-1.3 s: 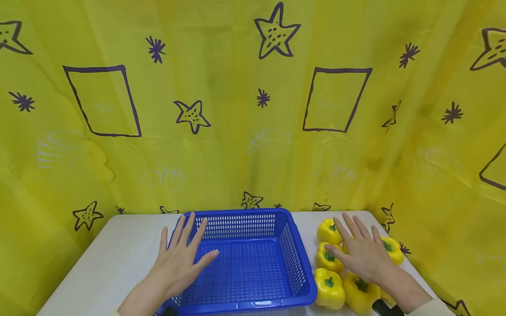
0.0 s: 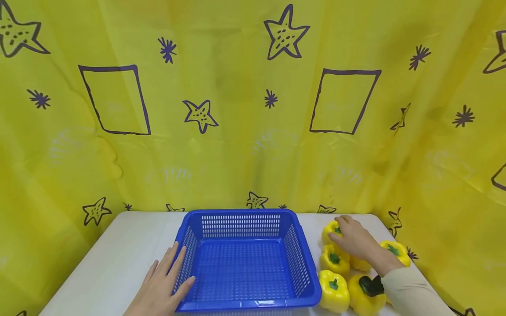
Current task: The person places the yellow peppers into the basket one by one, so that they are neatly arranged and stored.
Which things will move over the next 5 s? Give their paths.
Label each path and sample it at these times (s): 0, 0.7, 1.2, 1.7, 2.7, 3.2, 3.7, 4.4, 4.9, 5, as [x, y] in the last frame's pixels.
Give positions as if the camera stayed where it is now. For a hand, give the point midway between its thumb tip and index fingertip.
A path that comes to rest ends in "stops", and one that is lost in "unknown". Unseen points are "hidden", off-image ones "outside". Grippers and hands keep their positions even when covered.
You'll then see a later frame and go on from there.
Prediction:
yellow bell pepper: [332, 233] [330, 233] [331, 234] [331, 234] [327, 215] [309, 213] [287, 220] [260, 232] [243, 243] [239, 247]
right hand: [337, 228] [333, 229] [333, 229] [331, 231] [327, 210] [309, 209] [286, 218] [259, 232] [240, 244] [236, 246]

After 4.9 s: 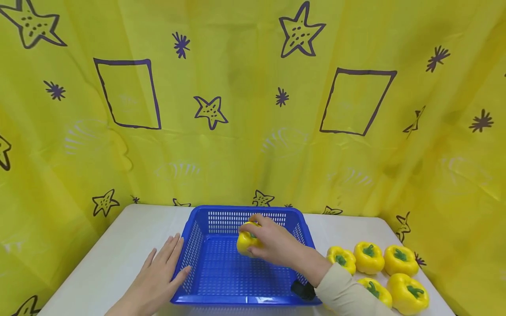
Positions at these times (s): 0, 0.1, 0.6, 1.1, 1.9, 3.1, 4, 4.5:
yellow bell pepper: [250, 241] [245, 244] [228, 252] [220, 255] [209, 262] [204, 263] stops
right hand: [247, 242] [242, 244] [226, 251] [217, 254] [208, 260] [205, 261] [257, 235] [296, 229]

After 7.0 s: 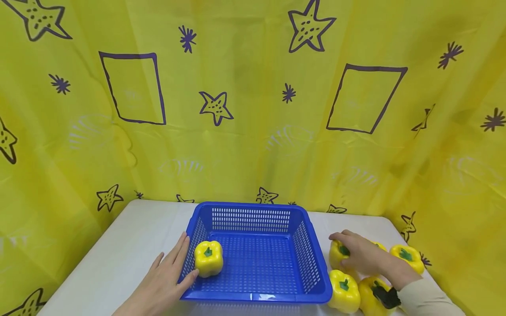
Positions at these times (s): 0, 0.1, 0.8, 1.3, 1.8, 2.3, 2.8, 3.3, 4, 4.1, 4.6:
yellow bell pepper: [341, 255] [341, 254] [339, 234] [322, 222] [297, 222] [282, 224] [272, 226] [258, 228] [234, 231] [231, 230] [220, 226]
right hand: [337, 254] [338, 252] [337, 233] [320, 220] [295, 222] [281, 224] [267, 227] [256, 227] [234, 230] [231, 227] [219, 225]

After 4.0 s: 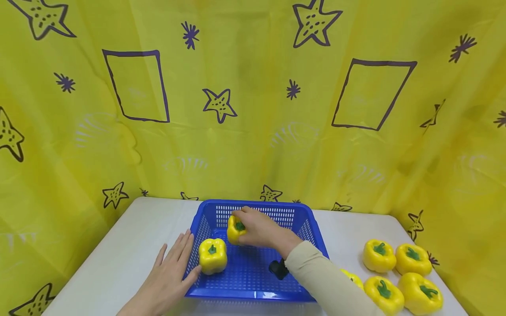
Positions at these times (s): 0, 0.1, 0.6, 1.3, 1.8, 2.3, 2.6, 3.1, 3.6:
yellow bell pepper: [238, 229] [235, 228] [224, 224] [217, 227] stops
right hand: [239, 228] [235, 225] [223, 223] [218, 226] [218, 225] [228, 216] [239, 214] [262, 212] [286, 213]

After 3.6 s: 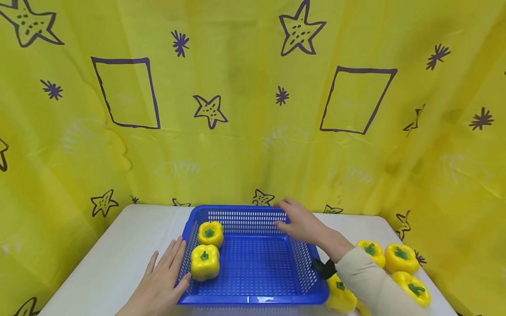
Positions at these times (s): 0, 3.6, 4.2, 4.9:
yellow bell pepper: [371, 254] hidden [361, 256] [360, 255]

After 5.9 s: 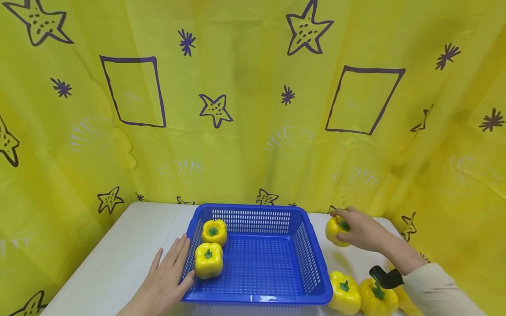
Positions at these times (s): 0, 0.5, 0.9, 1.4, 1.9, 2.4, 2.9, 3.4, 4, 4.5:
yellow bell pepper: [339, 231] [325, 222] [312, 221] [291, 227] [276, 233] [261, 240] [250, 247] [240, 253] [238, 258] [237, 258]
right hand: [337, 228] [324, 219] [311, 217] [290, 226] [274, 232] [259, 240] [248, 247] [238, 254] [234, 259] [233, 256]

